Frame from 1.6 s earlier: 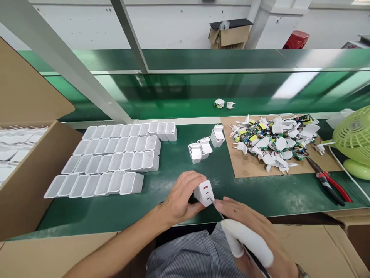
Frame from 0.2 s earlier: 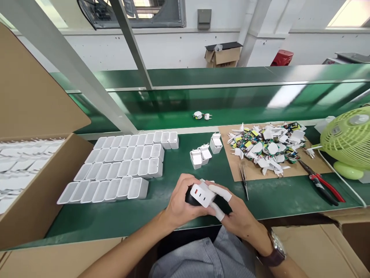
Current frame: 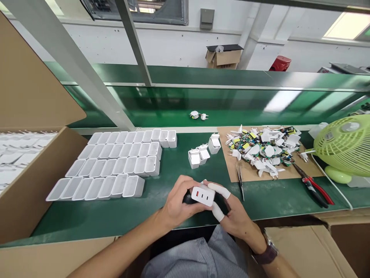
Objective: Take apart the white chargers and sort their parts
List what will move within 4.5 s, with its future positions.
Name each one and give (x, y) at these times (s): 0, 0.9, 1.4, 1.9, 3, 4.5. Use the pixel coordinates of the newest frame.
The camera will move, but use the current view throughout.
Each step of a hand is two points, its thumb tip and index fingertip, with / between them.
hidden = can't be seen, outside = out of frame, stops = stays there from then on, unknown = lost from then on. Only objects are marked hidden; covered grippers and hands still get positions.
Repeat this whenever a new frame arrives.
white charger casing: (203, 196) (223, 193) (222, 191) (227, 203) (204, 204) (214, 269)
charger circuit board with plug: hidden hidden hidden hidden (207, 209) (224, 264)
red and black pliers: (311, 185) (311, 185) (311, 185) (311, 185) (324, 204) (248, 264)
charger circuit board with plug: (198, 115) (186, 114) (226, 104) (255, 167) hidden hidden
left hand: (211, 211)/(203, 185) (189, 119)/(186, 114) (226, 112)/(222, 105) (252, 170)/(262, 169) (204, 214)/(215, 193) (207, 251)/(217, 232)
right hand: (213, 203)/(208, 185) (228, 196)/(220, 183) (230, 194)/(219, 181) (233, 196)/(218, 189) (327, 199)/(312, 198) (266, 258)/(261, 267)

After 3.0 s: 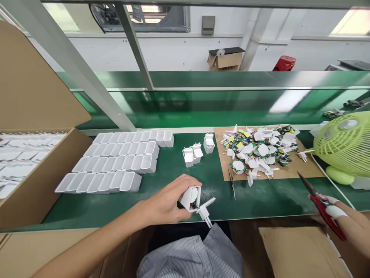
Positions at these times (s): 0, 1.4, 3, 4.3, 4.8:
white charger casing: (190, 198) (194, 258) (183, 195) (184, 187) (184, 187)
charger circuit board with plug: (194, 204) (209, 257) (232, 206) (211, 217) (211, 221)
red and black pliers: (321, 205) (233, 259) (267, 238) (247, 219) (247, 221)
left hand: (192, 209)/(202, 189) (192, 243)/(203, 226) (193, 210)/(195, 183) (215, 239)/(217, 201) (213, 245)/(217, 206)
right hand: (322, 199)/(308, 199) (251, 254)/(244, 261) (277, 258)/(255, 229) (271, 228)/(245, 214) (265, 228)/(239, 206)

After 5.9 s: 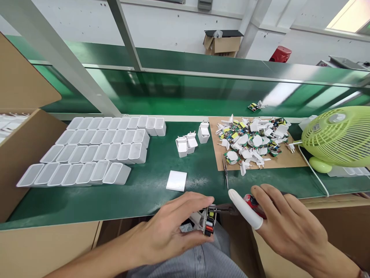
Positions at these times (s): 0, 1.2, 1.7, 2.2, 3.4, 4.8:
white charger casing: (176, 181) (176, 181) (176, 181) (176, 181) hidden (189, 179)
charger circuit board with plug: (209, 219) (206, 201) (213, 189) (222, 173) (240, 175) (203, 185)
red and black pliers: (246, 205) (282, 191) (293, 164) (292, 170) stops
charger circuit board with plug: (256, 106) (256, 106) (256, 106) (256, 106) (225, 92) hidden
left hand: (208, 241)/(216, 202) (205, 217)/(211, 189) unknown
right hand: (252, 209)/(233, 195) (282, 197)/(278, 178) (294, 169)/(295, 167) (243, 188)/(254, 148) (248, 186)/(244, 169) (212, 199)/(218, 176)

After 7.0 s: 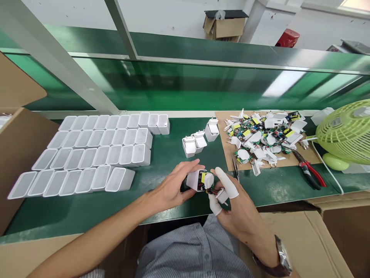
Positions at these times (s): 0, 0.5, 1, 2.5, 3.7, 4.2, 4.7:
white charger casing: (194, 181) (193, 180) (194, 181) (195, 187) (202, 195) (204, 194) (199, 182)
left hand: (195, 188)/(200, 160) (195, 188)/(199, 160) (196, 189)/(199, 161) (201, 201)/(202, 178) (210, 215)/(201, 177) (213, 216)/(204, 176) (199, 180)/(215, 166)
right hand: (217, 194)/(217, 166) (217, 192)/(216, 164) (215, 192)/(212, 165) (211, 197)/(198, 186) (206, 191)/(196, 186) (207, 192)/(196, 184) (245, 186)/(228, 182)

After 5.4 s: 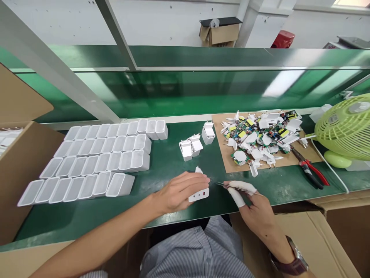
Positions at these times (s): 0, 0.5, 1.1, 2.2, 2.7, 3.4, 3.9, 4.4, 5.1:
white charger casing: (198, 194) (202, 197) (203, 193) (187, 198) stops
metal tweezers: (231, 187) (243, 210) (238, 200) (228, 208) (223, 210) (218, 209) (228, 204) (226, 206) (223, 205)
left hand: (200, 195)/(211, 187) (206, 198)/(215, 190) (209, 198)/(214, 184) (205, 211)/(198, 173) unknown
right hand: (233, 190)/(229, 186) (225, 207)/(221, 203) (224, 199)/(217, 200) (207, 207)/(207, 206) (204, 207)/(198, 209) (203, 204)/(202, 207) (211, 201)/(211, 204) (206, 203)/(204, 206) (205, 202)/(202, 204)

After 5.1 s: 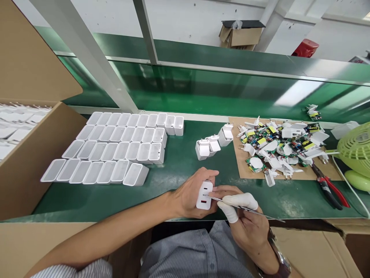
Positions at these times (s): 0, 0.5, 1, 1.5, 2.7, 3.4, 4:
white charger casing: (205, 195) (203, 191) (203, 187) (201, 190) (211, 190) (216, 200) (210, 183)
metal tweezers: (246, 209) (255, 213) (251, 192) stops
left hand: (217, 204)/(219, 174) (219, 192)/(217, 172) (220, 199)/(215, 170) (197, 161)/(216, 181) (218, 214)/(212, 174) (217, 210)/(214, 180) (212, 196)/(218, 186)
right hand: (224, 203)/(223, 205) (236, 206)/(241, 207) (262, 188)/(243, 181) (214, 203)/(210, 189) (221, 188)/(215, 181) (221, 194)/(207, 187) (207, 193)/(220, 168)

